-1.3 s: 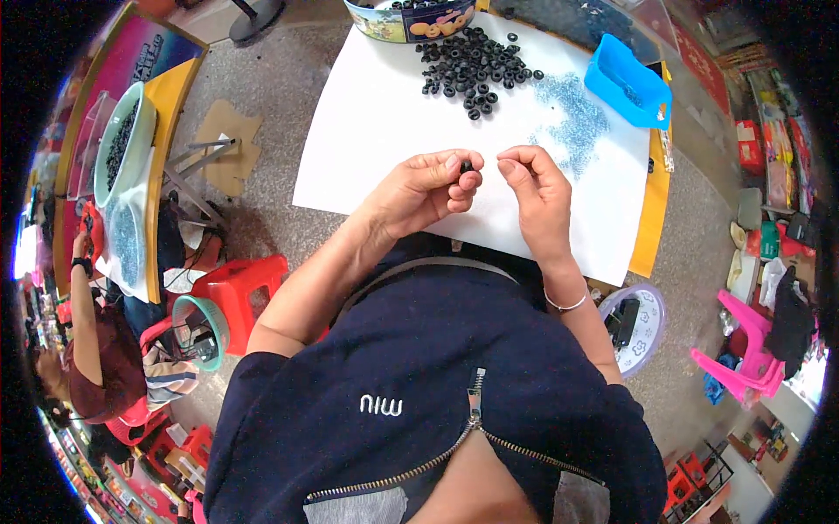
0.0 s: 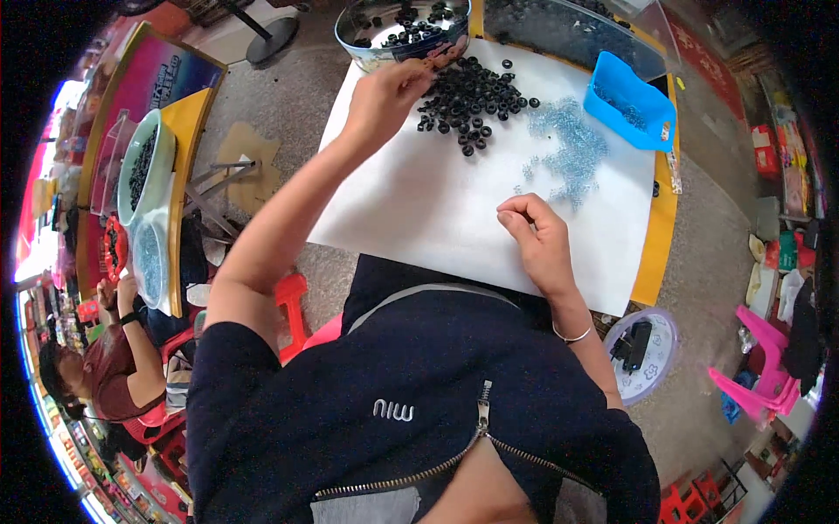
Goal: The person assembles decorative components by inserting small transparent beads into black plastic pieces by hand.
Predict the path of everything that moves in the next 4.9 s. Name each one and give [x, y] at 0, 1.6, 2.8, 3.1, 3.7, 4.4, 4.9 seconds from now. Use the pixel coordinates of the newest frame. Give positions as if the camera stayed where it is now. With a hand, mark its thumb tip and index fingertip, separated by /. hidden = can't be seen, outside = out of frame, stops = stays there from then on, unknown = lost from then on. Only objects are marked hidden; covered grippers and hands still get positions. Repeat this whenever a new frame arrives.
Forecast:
left hand: [425, 84]/[426, 75] [467, 158]/[471, 142] [508, 195]/[512, 193] [505, 182]/[510, 181] [506, 188]/[508, 191] [508, 186]/[508, 188] [505, 181]/[507, 186]
right hand: [505, 215]/[503, 213] [530, 215]/[531, 211] [523, 200]/[518, 192] [517, 195]/[520, 188] [517, 199]/[516, 189] [518, 192]/[518, 186] [516, 191]/[514, 196]

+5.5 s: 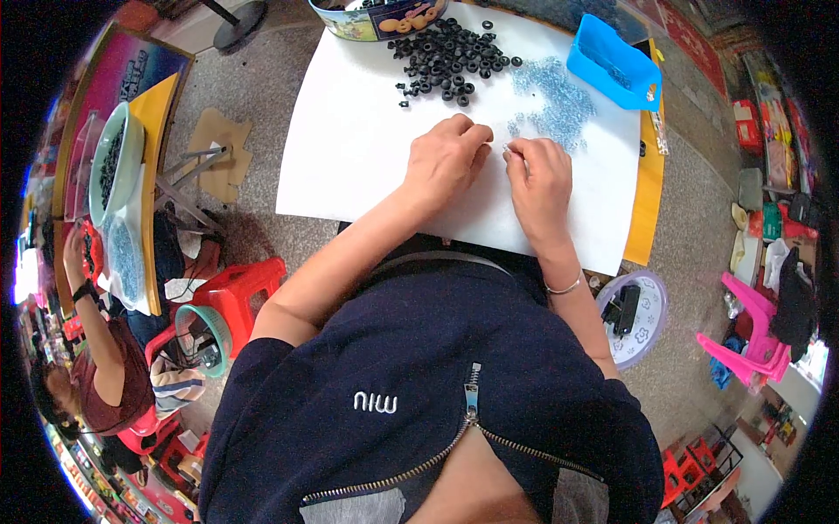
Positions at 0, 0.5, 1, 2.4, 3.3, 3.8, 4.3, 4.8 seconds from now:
black plastic ring piece: hidden [453, 140] [464, 152] [395, 143] [442, 158] [450, 163] [455, 168] [455, 172]
small black plastic plug: [402, 103] [402, 103] [402, 103] [417, 123] [449, 161] [454, 164] [460, 170] [459, 173]
small transparent bead: [506, 148] [506, 150] [476, 155] hidden hidden hidden hidden hidden
left hand: [488, 146]/[486, 139] [445, 136]/[462, 127] [448, 149]/[465, 139] [384, 144]/[401, 134] [432, 156]/[446, 147] [445, 162]/[456, 152] [447, 165]/[462, 162] [451, 169]/[459, 163]
right hand: [513, 154]/[516, 149] [511, 156]/[516, 152] [484, 160]/[487, 155] [425, 127]/[420, 121] [462, 165]/[460, 154] [466, 171]/[463, 161] [466, 179]/[467, 168] [469, 184]/[471, 177]

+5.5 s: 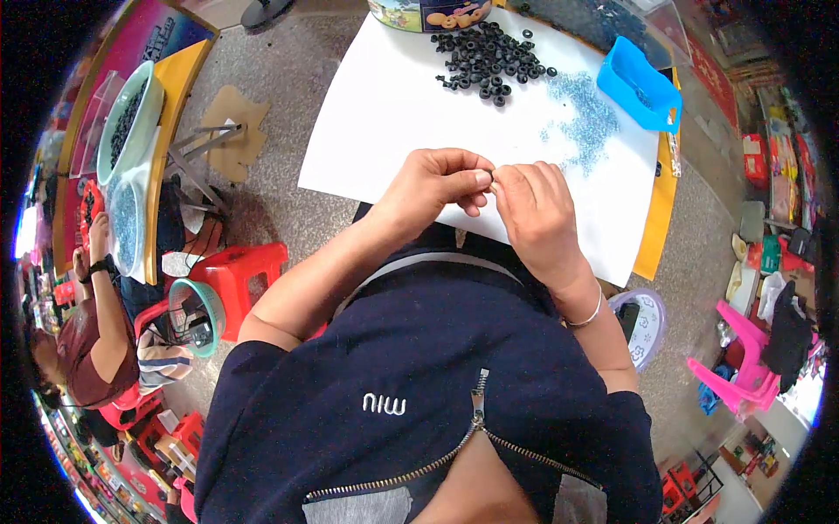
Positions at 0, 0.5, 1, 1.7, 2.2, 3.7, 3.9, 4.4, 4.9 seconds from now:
black plastic ring piece: hidden hidden hidden hidden hidden [526, 115] [540, 119] [514, 130] [487, 143]
small transparent bead: hidden hidden hidden hidden hidden [561, 91] [551, 113] hidden hidden
left hand: [483, 172]/[491, 171] [477, 187]/[490, 197] [492, 166]/[502, 178] outside [488, 91]/[492, 83] [519, 110]/[527, 110] [531, 112]/[541, 113] [517, 126]/[527, 126] [474, 138]/[491, 133]
right hand: [505, 187]/[501, 175] [485, 205]/[492, 198] [502, 180]/[511, 176] [518, 169]/[522, 166] [551, 76]/[556, 72] [569, 91]/[561, 88] [562, 112]/[554, 106] [533, 141]/[534, 125] [489, 83]/[485, 76]

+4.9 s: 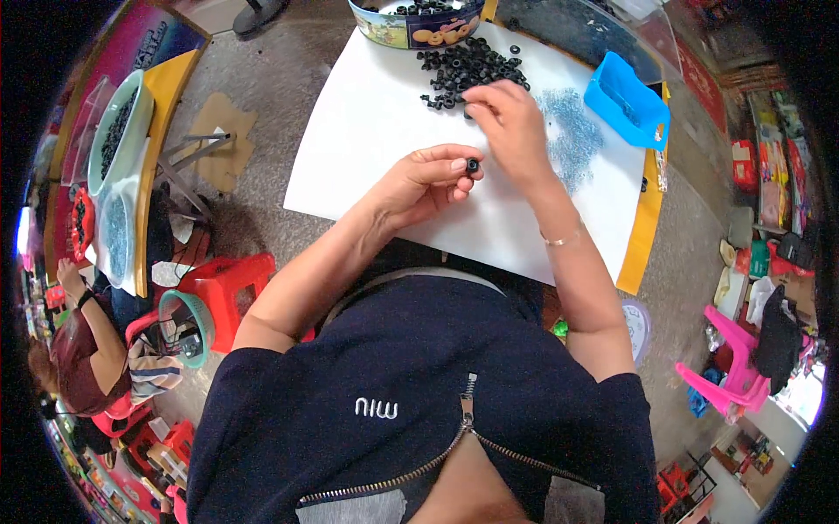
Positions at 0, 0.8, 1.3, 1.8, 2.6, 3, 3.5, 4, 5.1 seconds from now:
black plastic ring piece: [472, 165] [453, 160] [446, 148] [475, 150] [481, 157] [478, 157] [479, 158] [486, 162] hidden
small black plastic plug: hidden hidden [471, 113] [485, 146] [493, 153] [509, 152] [506, 157] [495, 163] hidden
left hand: [459, 161]/[476, 155] [441, 156]/[460, 152] [434, 145]/[452, 138] [464, 147]/[480, 139] [468, 152]/[484, 146] [467, 153]/[484, 144] [467, 154]/[485, 146] [475, 158]/[489, 153] [469, 176]/[483, 180]
right hand: [476, 102]/[472, 95] [461, 106]/[459, 98] [473, 119]/[473, 114] [490, 153]/[492, 142] [497, 162]/[493, 145] [513, 160]/[510, 144] [512, 163]/[508, 149] [503, 169]/[502, 159] [477, 192]/[485, 184]

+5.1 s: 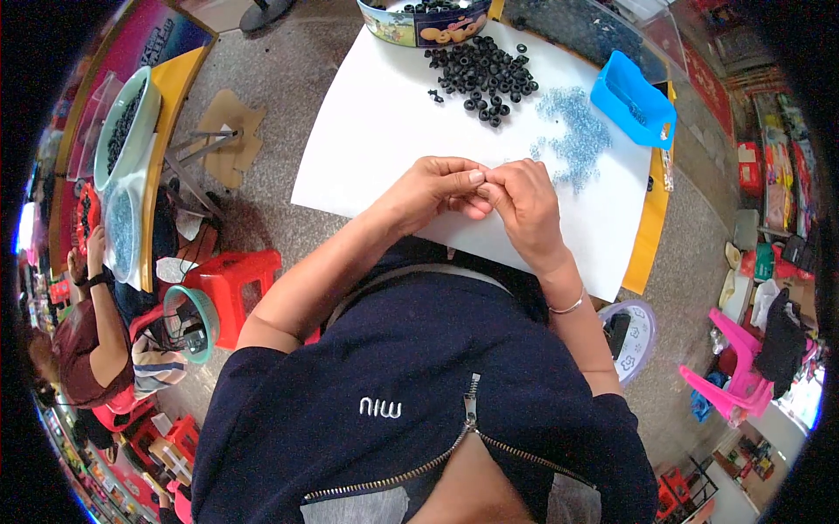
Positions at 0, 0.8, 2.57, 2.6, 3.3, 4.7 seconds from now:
black plastic ring piece: hidden hidden [494, 123] [493, 126] [487, 154] [476, 160]
small transparent bead: hidden hidden hidden hidden [520, 163] [486, 153]
left hand: [476, 171]/[490, 176] [478, 151]/[499, 159] [471, 131]/[483, 131] [473, 131]/[485, 130] [483, 157]/[489, 145] [472, 161]/[478, 152]
right hand: [484, 188]/[492, 180] [498, 161]/[494, 147] [496, 135]/[499, 123] [494, 138]/[495, 125] [526, 172]/[527, 165] [493, 155]/[495, 149]

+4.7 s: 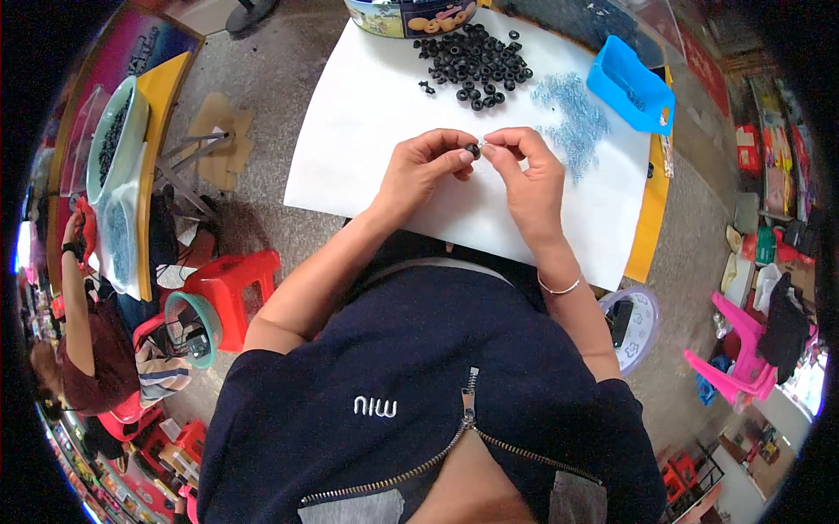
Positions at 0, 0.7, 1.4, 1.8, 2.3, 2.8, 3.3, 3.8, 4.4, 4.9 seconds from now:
black plastic ring piece: [472, 152] [467, 148] [453, 136] [453, 129] [457, 135] [464, 141] [487, 156] [484, 161] [478, 153] [477, 153]
small black plastic plug: [430, 90] [430, 90] [451, 94] [463, 96] [463, 133] [468, 142] [491, 158] hidden hidden hidden
left hand: [467, 153]/[474, 144] [463, 149]/[470, 143] [443, 137]/[454, 127] [444, 133]/[455, 123] [451, 136]/[461, 127] [461, 143]/[469, 136] [481, 152]/[492, 152] [477, 154]/[495, 163] [468, 138]/[496, 148] [474, 141]/[487, 161]
right hand: [489, 146]/[491, 140] [481, 162]/[477, 147] [435, 88]/[433, 81] [473, 103]/[467, 95] [471, 137]/[467, 130] [476, 146]/[478, 138] [495, 164]/[498, 157] [500, 168]/[503, 163] [509, 142]/[493, 134] [483, 153]/[470, 132]

